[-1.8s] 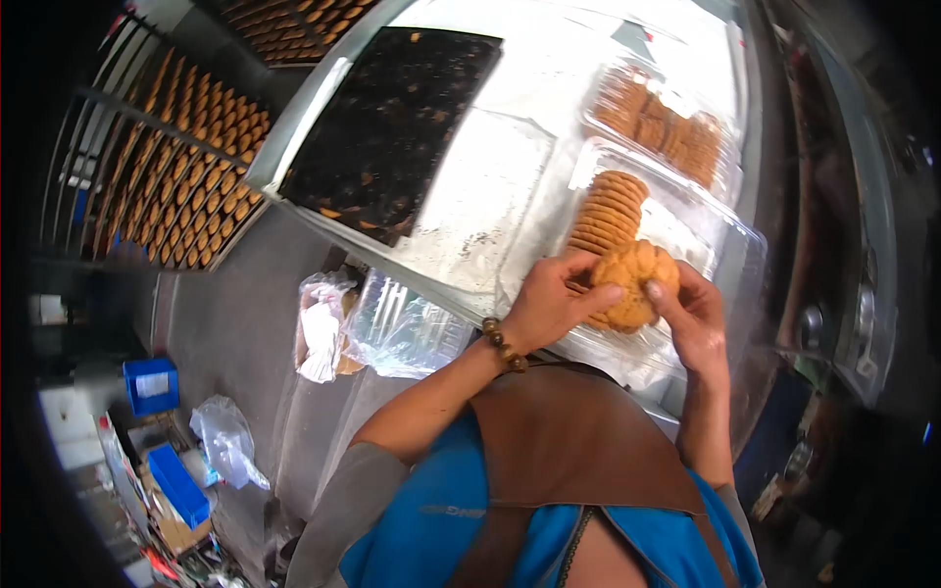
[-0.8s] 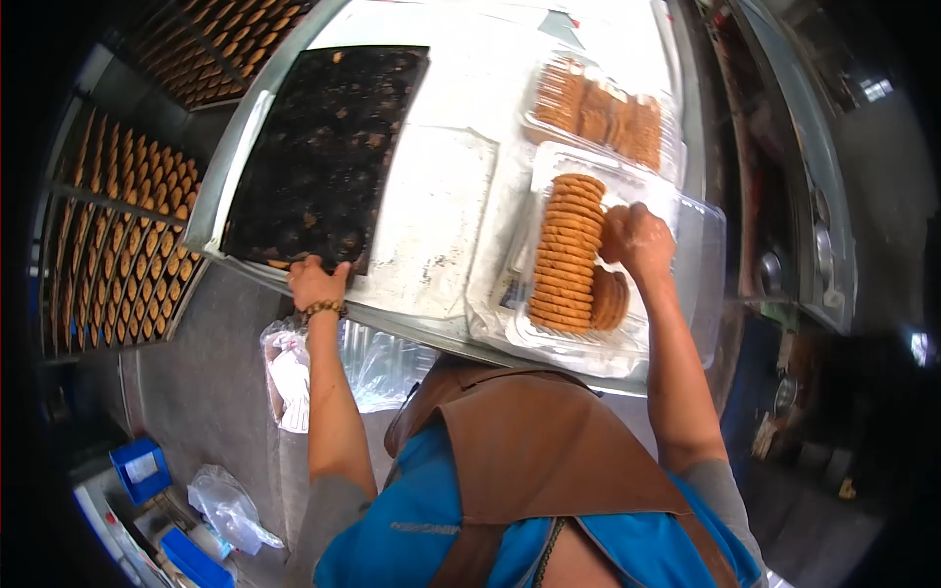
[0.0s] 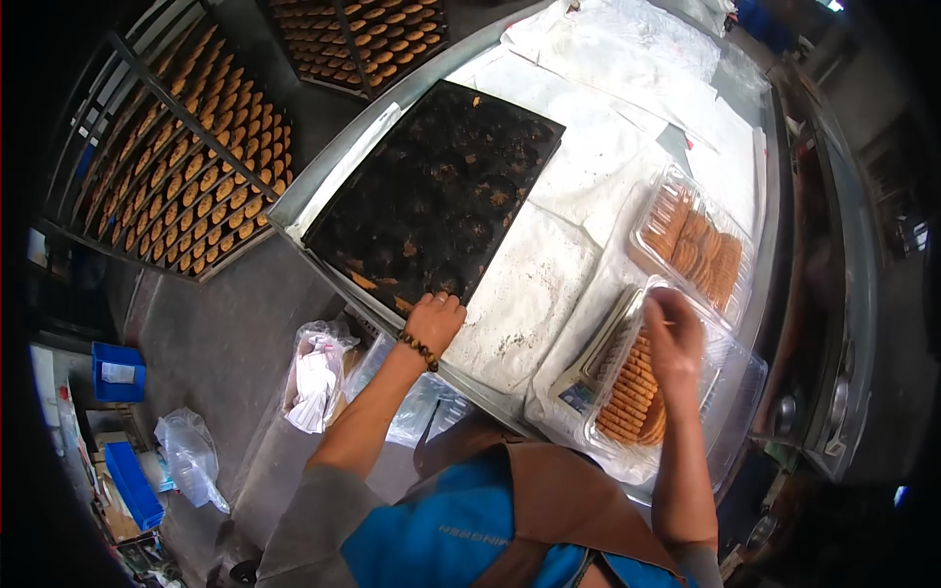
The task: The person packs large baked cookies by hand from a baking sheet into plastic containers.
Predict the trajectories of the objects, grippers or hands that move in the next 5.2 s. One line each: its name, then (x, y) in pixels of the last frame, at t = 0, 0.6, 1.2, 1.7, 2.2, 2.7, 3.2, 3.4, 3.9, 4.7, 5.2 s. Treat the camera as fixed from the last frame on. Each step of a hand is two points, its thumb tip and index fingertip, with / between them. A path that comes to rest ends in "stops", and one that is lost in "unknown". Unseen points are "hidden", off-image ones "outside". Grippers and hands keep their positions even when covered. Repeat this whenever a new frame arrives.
empty black baking sheet: (434, 194) (446, 182) (554, 134) (725, 128) (822, 506) (769, 507) (692, 442) (664, 428) hidden hidden hidden
small stack of round cookies: hidden hidden hidden hidden hidden hidden hidden hidden hidden (423, 284) (374, 262)
left hand: (452, 319)/(451, 319) (385, 249)/(349, 245) (525, 199)/(517, 153) (762, 279)/(748, 174) (782, 411)/(792, 369) (703, 377)/(702, 353) (668, 372)/(660, 341) (662, 373)/(656, 344) (629, 375)/(634, 356) (426, 309)/(419, 261) (378, 280)/(361, 235)
right hand: (647, 303)/(649, 297) (517, 218)/(504, 224) (545, 263)/(513, 264) (764, 286)/(719, 257) (815, 519)/(812, 508) (716, 542)/(709, 541) (652, 483)/(650, 484) (631, 466)/(630, 466) (616, 478)/(610, 477) (629, 486)/(626, 482) (638, 508)/(629, 509)

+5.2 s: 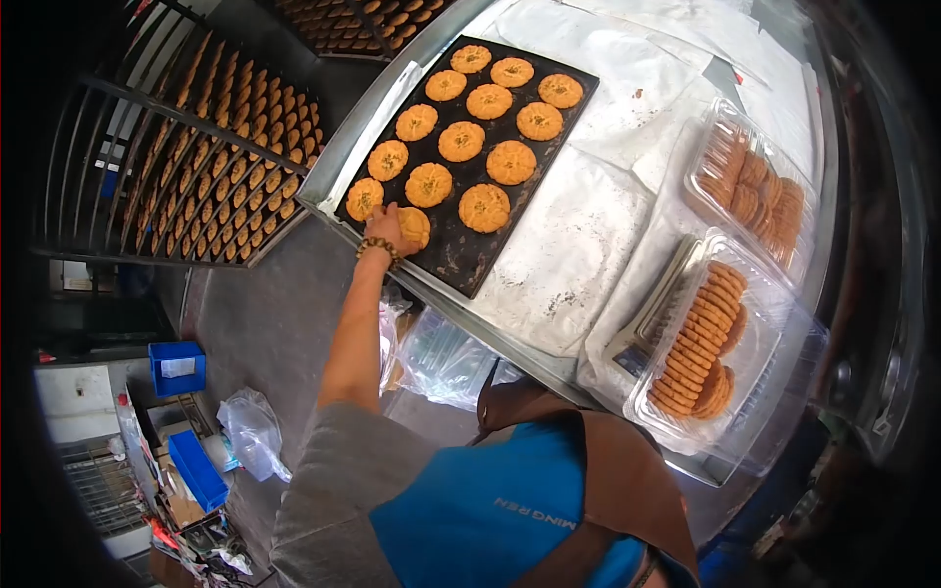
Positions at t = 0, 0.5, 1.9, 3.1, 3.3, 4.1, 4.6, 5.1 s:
small stack of round cookies: (410, 228) (438, 235) (789, 351) (781, 330) (770, 325) (744, 331) (741, 340) (757, 337)
left hand: (416, 246)/(393, 201) (436, 238)/(428, 217) (771, 363)/(807, 332) (751, 322)/(757, 320) (749, 315)/(760, 312) (708, 269)/(717, 251) (694, 337)/(688, 279) (732, 364)/(767, 328)
right hand: (689, 479)/(680, 479) (670, 489)/(664, 492) (765, 382)/(818, 341) (781, 328)/(801, 330) (769, 325)/(786, 327) (747, 313)/(759, 315) (742, 313)/(751, 320) (738, 350)/(770, 318)

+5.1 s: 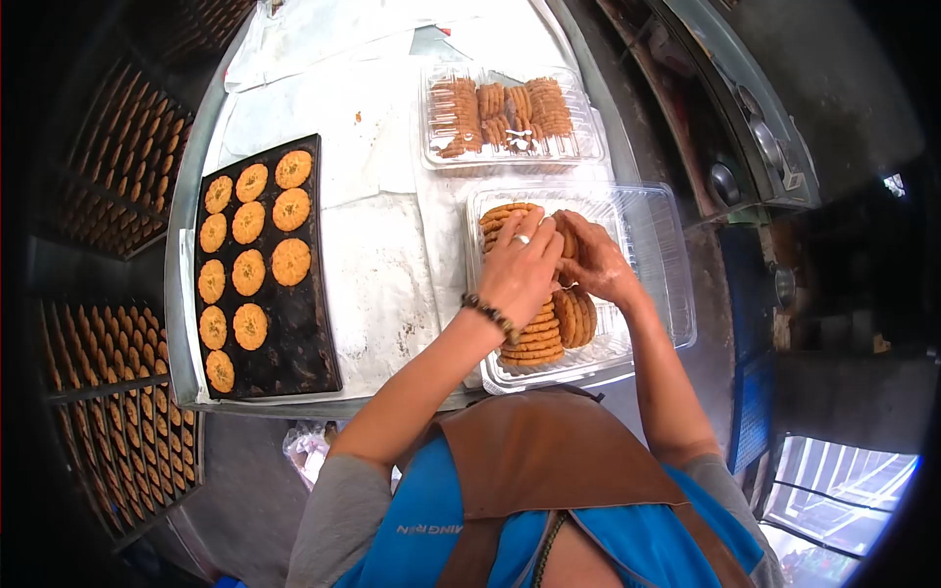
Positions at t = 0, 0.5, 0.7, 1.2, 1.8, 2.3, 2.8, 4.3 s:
tall stack of round cookies: hidden hidden hidden hidden (244, 323) (236, 327) (220, 366) (216, 271)
left hand: (557, 281)/(561, 229) (563, 265)/(558, 222) (553, 249)/(555, 210) (557, 254)/(559, 215) (266, 322)/(229, 322) (252, 330)/(215, 337) (228, 357)/(204, 381) (214, 263)/(215, 276)
right hand: (560, 263)/(570, 213) (574, 261)/(571, 211) (569, 252)/(564, 210) (562, 264)/(562, 217) (560, 263)/(564, 213) (599, 265)/(611, 231) (635, 279)/(645, 254) (646, 317)/(658, 293)

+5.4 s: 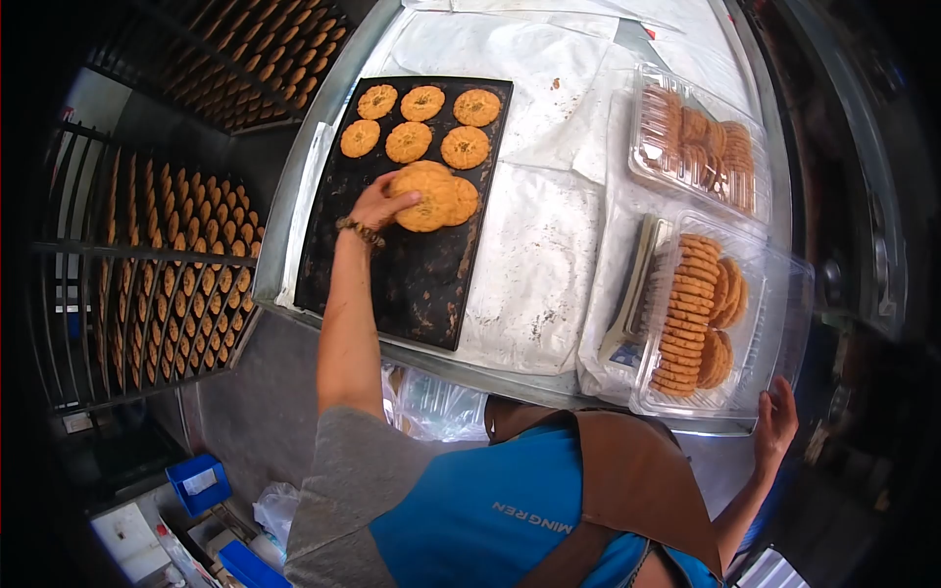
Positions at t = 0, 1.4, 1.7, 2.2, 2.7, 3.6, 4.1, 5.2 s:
tall stack of round cookies: (425, 196) (470, 147) (471, 145) (475, 150) (486, 96) (473, 96) (564, 148) (775, 359)
left hand: (418, 195)/(400, 178) (470, 138)/(433, 133) (472, 134)/(436, 136) (476, 140)/(465, 146) (483, 85)/(480, 93) (453, 81)/(461, 95) (514, 142)/(530, 119) (762, 384)/(788, 328)
right hand: (764, 397)/(778, 379) (757, 388)/(772, 370) (755, 393)/(770, 375) (754, 381)/(769, 362) (758, 384)/(771, 367) (757, 380)/(771, 361) (815, 387)/(826, 381) (798, 355)/(803, 343)

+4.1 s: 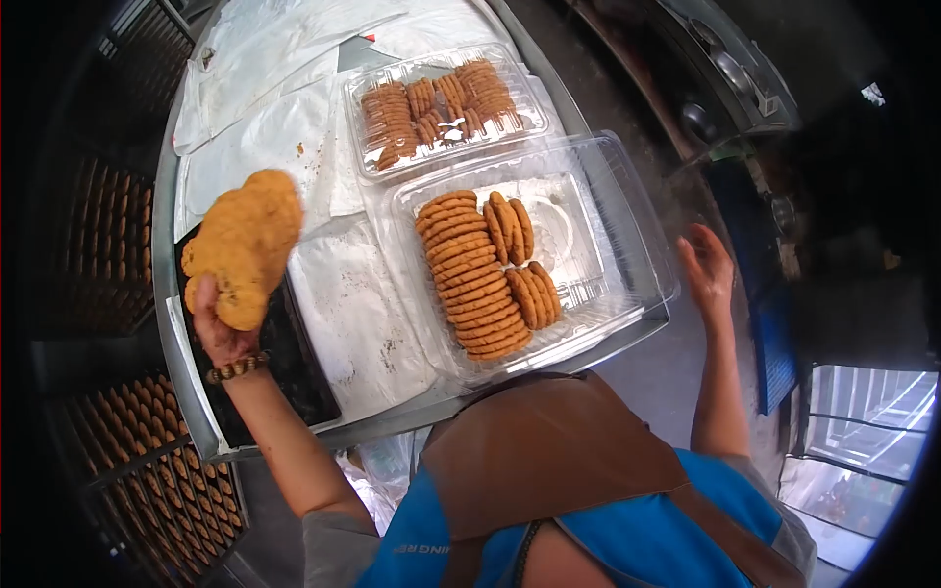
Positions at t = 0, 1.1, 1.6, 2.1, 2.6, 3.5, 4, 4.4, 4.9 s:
tall stack of round cookies: (247, 243) (611, 247) (600, 257) (612, 251) (593, 251) (595, 255) (590, 279) (575, 271) (568, 270)
left hand: (202, 277)/(220, 240) (615, 280)/(604, 209) (577, 302)/(589, 218) (604, 277)/(593, 207) (568, 270)/(577, 210) (586, 261)/(582, 233) (572, 259)/(554, 232) (246, 304)/(242, 310) (236, 267)/(204, 282)
right hand: (688, 240)/(701, 224) (642, 224)/(644, 207) (648, 229)/(652, 203) (644, 241)/(648, 208) (642, 242)/(647, 206) (654, 235)/(659, 200) (593, 261)/(584, 232) (566, 260)/(569, 233) (561, 253)/(560, 226)

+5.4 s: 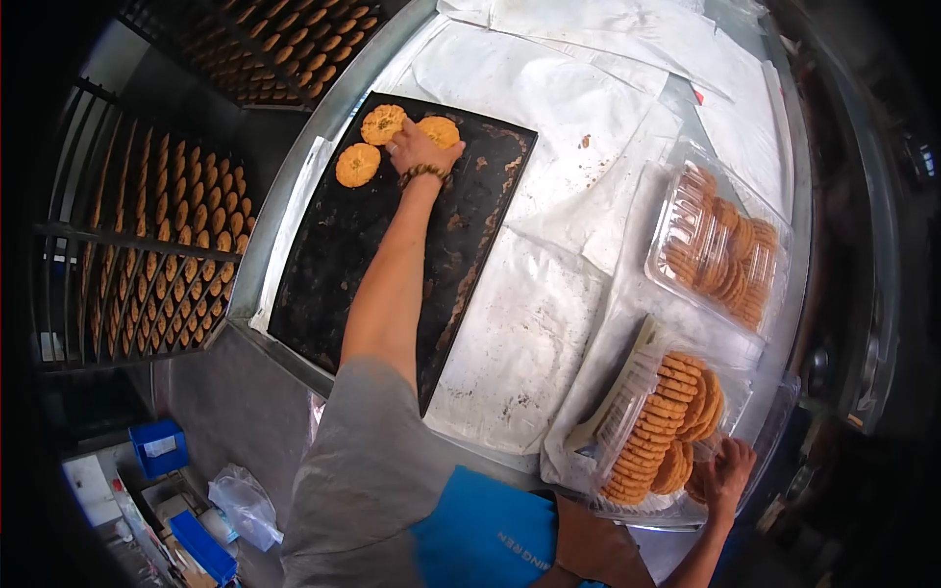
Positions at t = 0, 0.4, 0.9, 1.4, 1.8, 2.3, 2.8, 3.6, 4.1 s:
tall stack of round cookies: (701, 481) (699, 481) (698, 484) (697, 486) (695, 486) (699, 482) (699, 488) (699, 510) (703, 509)
stack of four round cookies: (437, 135) (446, 140) (365, 161) (386, 144) (396, 127) (421, 160) (753, 495) (741, 476) (730, 481)
left hand: (458, 147)/(405, 123) (456, 138)/(420, 139) (372, 160)/(347, 171) (391, 141)/(354, 129) (402, 119)/(385, 126) (428, 161)/(401, 143) (732, 507)/(769, 492) (731, 483)/(754, 467) (756, 462)/(736, 457)
right hand: (710, 461)/(727, 443) (709, 462)/(726, 445) (709, 464)/(725, 446) (709, 465)/(726, 447) (704, 463)/(724, 449) (707, 467)/(721, 458) (719, 473)/(722, 470) (721, 530)/(735, 511) (772, 478)/(792, 466)

